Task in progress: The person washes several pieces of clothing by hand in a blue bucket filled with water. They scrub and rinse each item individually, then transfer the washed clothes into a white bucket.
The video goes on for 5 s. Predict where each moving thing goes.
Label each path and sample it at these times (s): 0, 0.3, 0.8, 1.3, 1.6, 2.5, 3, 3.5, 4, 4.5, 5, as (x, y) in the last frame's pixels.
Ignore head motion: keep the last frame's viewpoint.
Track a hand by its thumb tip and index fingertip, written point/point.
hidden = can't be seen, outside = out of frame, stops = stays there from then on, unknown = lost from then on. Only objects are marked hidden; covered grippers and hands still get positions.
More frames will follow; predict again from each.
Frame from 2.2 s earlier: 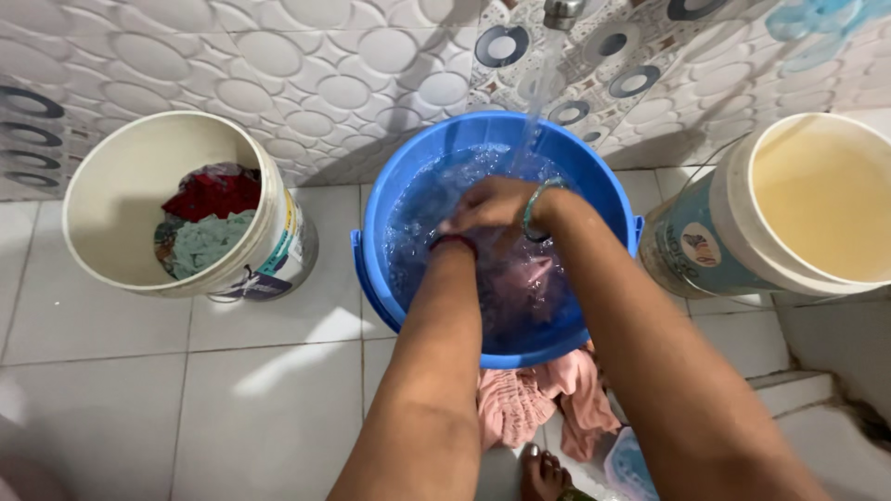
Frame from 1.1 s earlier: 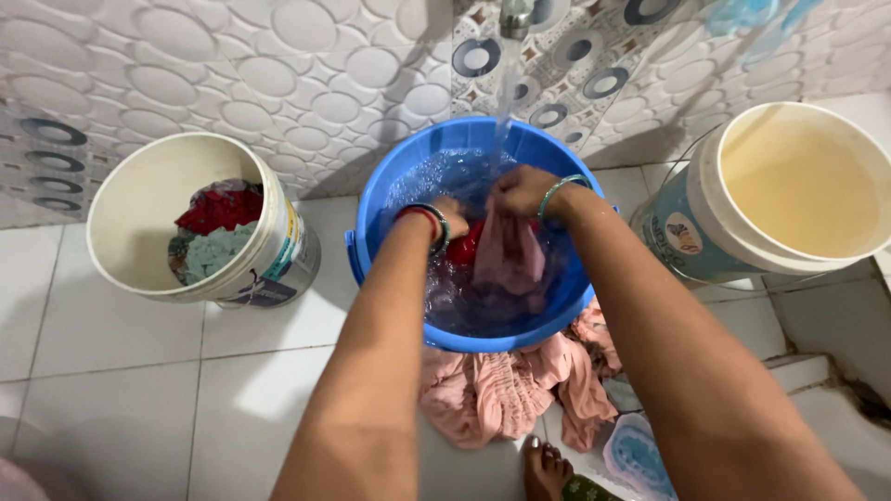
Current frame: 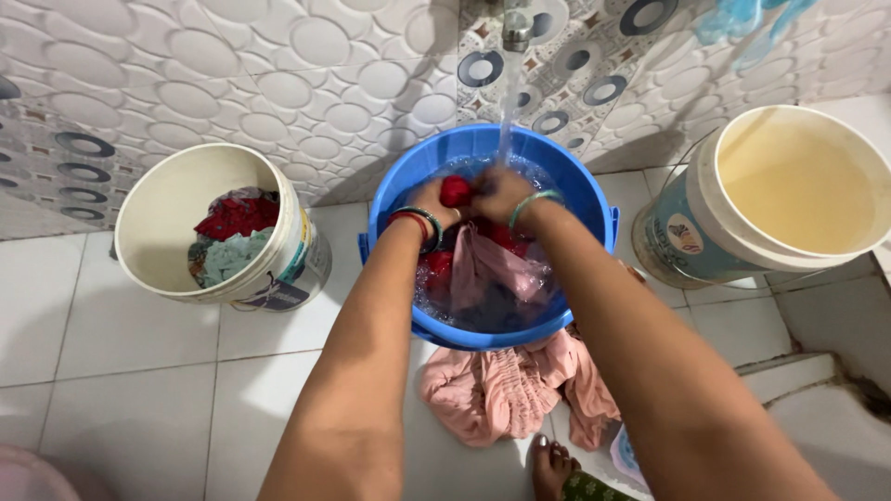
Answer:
red garment with white print: (459, 223) (448, 240) (482, 252) (478, 284) (469, 281) (478, 277) (479, 247) (482, 247) (465, 164) (518, 120) (512, 240)
mauve pink garment: (490, 267) (488, 279) (487, 307) stops
left hand: (476, 214)/(461, 189) (464, 241)/(446, 224) (445, 210)/(447, 200) (449, 285)/(466, 263) (472, 323)/(456, 287) (465, 310)/(476, 277) (468, 229)/(463, 215) (462, 218)/(443, 196) (450, 68)/(422, 71) (507, 229)/(477, 142) (479, 213)/(479, 185)
right hand: (469, 210)/(471, 191) (488, 263)/(488, 225) (506, 264)/(512, 229) (508, 297)/(488, 275) (498, 320)/(511, 317) (497, 309)/(506, 296) (499, 257)/(496, 232) (510, 223)/(513, 215) (513, 130)/(524, 101) (542, 31)/(522, 46) (506, 224)/(509, 184)

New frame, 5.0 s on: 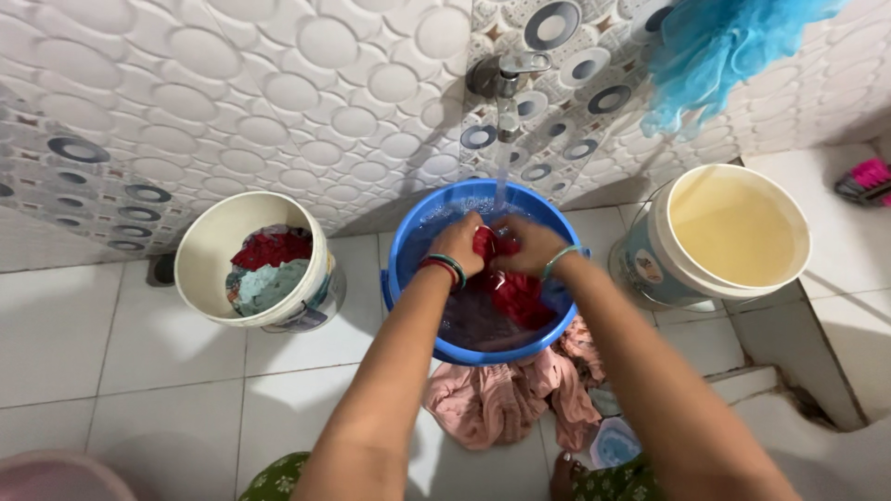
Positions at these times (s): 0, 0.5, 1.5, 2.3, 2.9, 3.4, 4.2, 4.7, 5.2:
red garment with white print: (504, 276) (451, 265) (488, 274) (479, 287) (505, 303) (489, 274) (501, 264) (497, 275) (467, 281)
left hand: (476, 253)/(476, 229) (475, 274)/(477, 258) (477, 249)/(486, 231) (471, 196)/(469, 194) (459, 223)/(483, 192) (469, 256)/(486, 247) (487, 296)/(481, 277) (462, 229)/(462, 229) (479, 236)/(489, 213)
right hand: (499, 263)/(500, 229) (486, 299)/(493, 260) (486, 270)/(484, 239) (498, 262)/(466, 263) (516, 268)/(467, 286) (484, 294)/(500, 271) (503, 258)/(495, 251) (477, 296)/(489, 252) (461, 295)/(444, 297)

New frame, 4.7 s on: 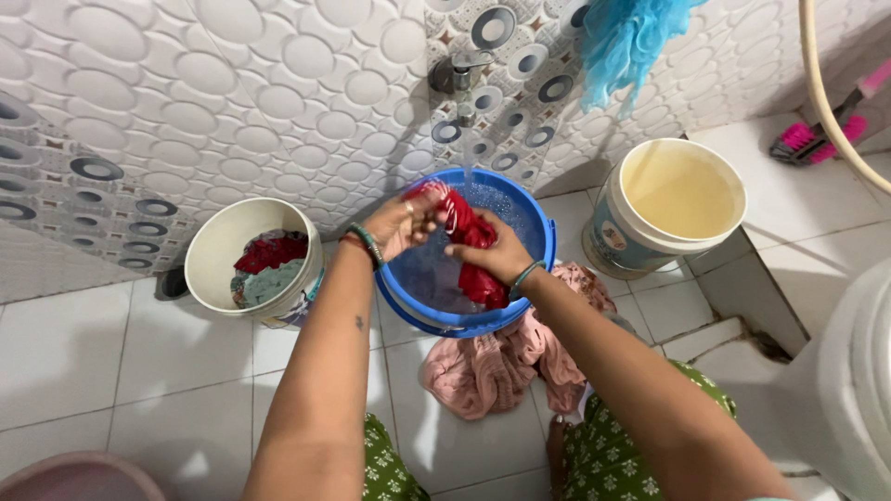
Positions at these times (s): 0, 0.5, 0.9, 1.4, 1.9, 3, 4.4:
red garment with white print: (468, 237) (441, 243) (436, 221) (429, 204) (413, 185) (508, 241) (451, 206)
left hand: (432, 199)/(435, 203) (445, 199)/(454, 182) (443, 205)/(420, 189) (430, 172)/(414, 173) (431, 182)/(453, 188) (529, 222)/(516, 232) (455, 163)/(456, 165)
right hand: (449, 253)/(458, 216) (436, 253)/(423, 260) (429, 264)/(450, 245) (470, 215)/(433, 216) (402, 250)/(397, 232) (496, 315)/(497, 297) (484, 147)/(481, 140)

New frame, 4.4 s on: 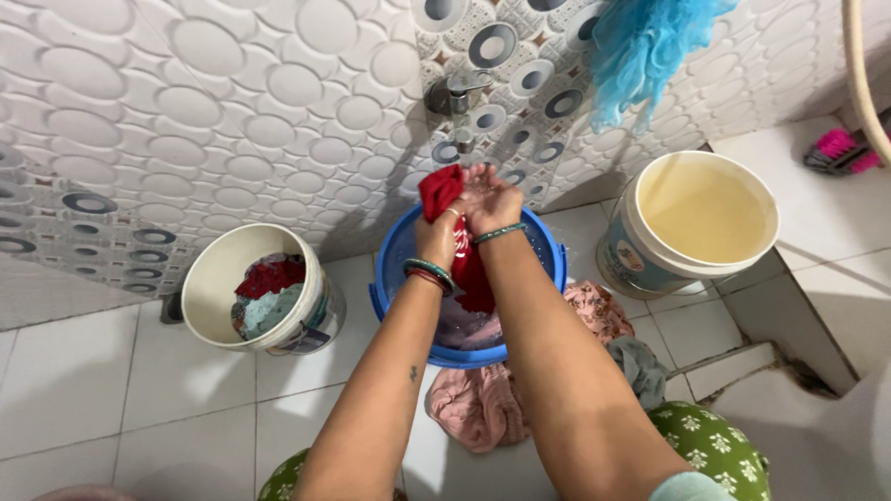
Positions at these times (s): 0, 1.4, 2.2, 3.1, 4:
red garment with white print: (459, 239) (581, 292) (559, 297) (457, 265) (450, 268)
white bucket with light blue label: hidden (697, 234) (669, 214) (538, 224) (521, 265)
left hand: (463, 196)/(464, 197) (606, 255)/(594, 269) (567, 252)/(539, 232) (431, 204)/(435, 213) (431, 200)/(428, 219)
right hand: (494, 174)/(491, 167) (615, 279)/(620, 263) (624, 268)/(623, 238) (496, 222)/(458, 196) (493, 229)/(445, 189)

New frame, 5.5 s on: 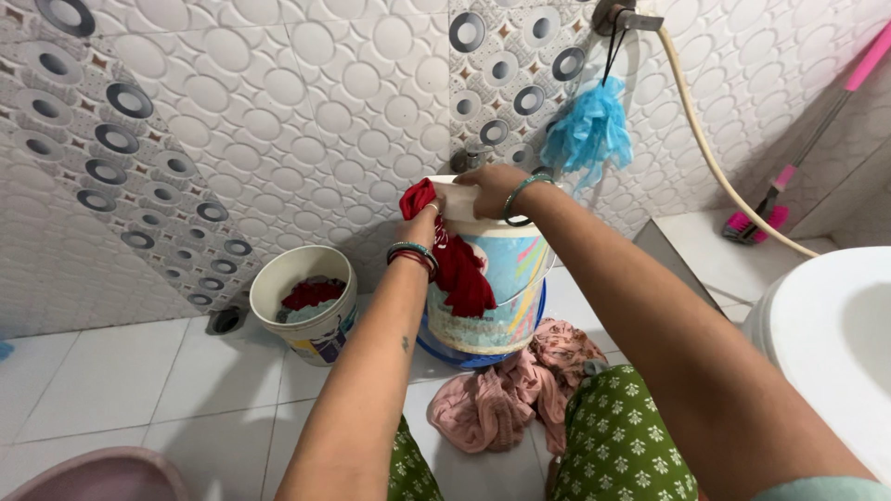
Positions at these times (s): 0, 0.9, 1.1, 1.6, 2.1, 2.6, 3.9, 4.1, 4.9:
red garment with white print: (451, 255) (435, 246) (429, 247) (410, 246) (438, 255) (432, 249) (380, 244) (341, 226) (382, 197)
white bucket with light blue label: (490, 264) (484, 264) (483, 268) (468, 273) (477, 255) (471, 254) (460, 267) (421, 236) (449, 252)
left hand: (439, 199)/(436, 219) (430, 188)/(433, 200) (430, 189)/(434, 197) (414, 190)/(419, 198) (443, 201)/(439, 208) (439, 198)/(435, 204) (395, 178)/(380, 207) (361, 162)/(347, 200) (397, 222)/(383, 203)
right hand: (483, 211)/(456, 184) (464, 202)/(447, 178) (463, 199)/(445, 180) (443, 195)/(450, 195) (475, 221)/(472, 193) (468, 228)/(468, 187) (424, 229)/(432, 198) (379, 236)/(389, 196) (423, 267)/(437, 261)

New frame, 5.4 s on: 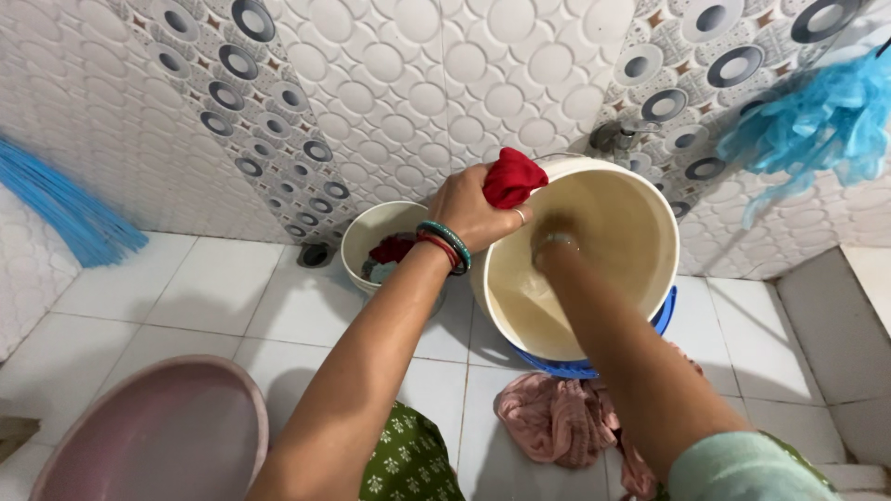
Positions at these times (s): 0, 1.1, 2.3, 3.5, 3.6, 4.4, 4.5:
red garment with white print: (512, 180) (457, 203) (707, 244) (793, 344) (786, 339) outside (840, 342)
white bucket with light blue label: (578, 259) (557, 193) (604, 181) outside (886, 333) outside outside
left hand: (528, 213)/(511, 193) (488, 164)/(469, 176) (834, 128)/(766, 173) (864, 272)/(829, 298) (847, 270)/(818, 295) outside (874, 305)/(847, 301)
right hand: (524, 229)/(536, 229) (488, 222)/(485, 228) (740, 227)/(715, 222) (788, 356)/(805, 348) (785, 364)/(802, 352) outside (842, 354)/(871, 346)

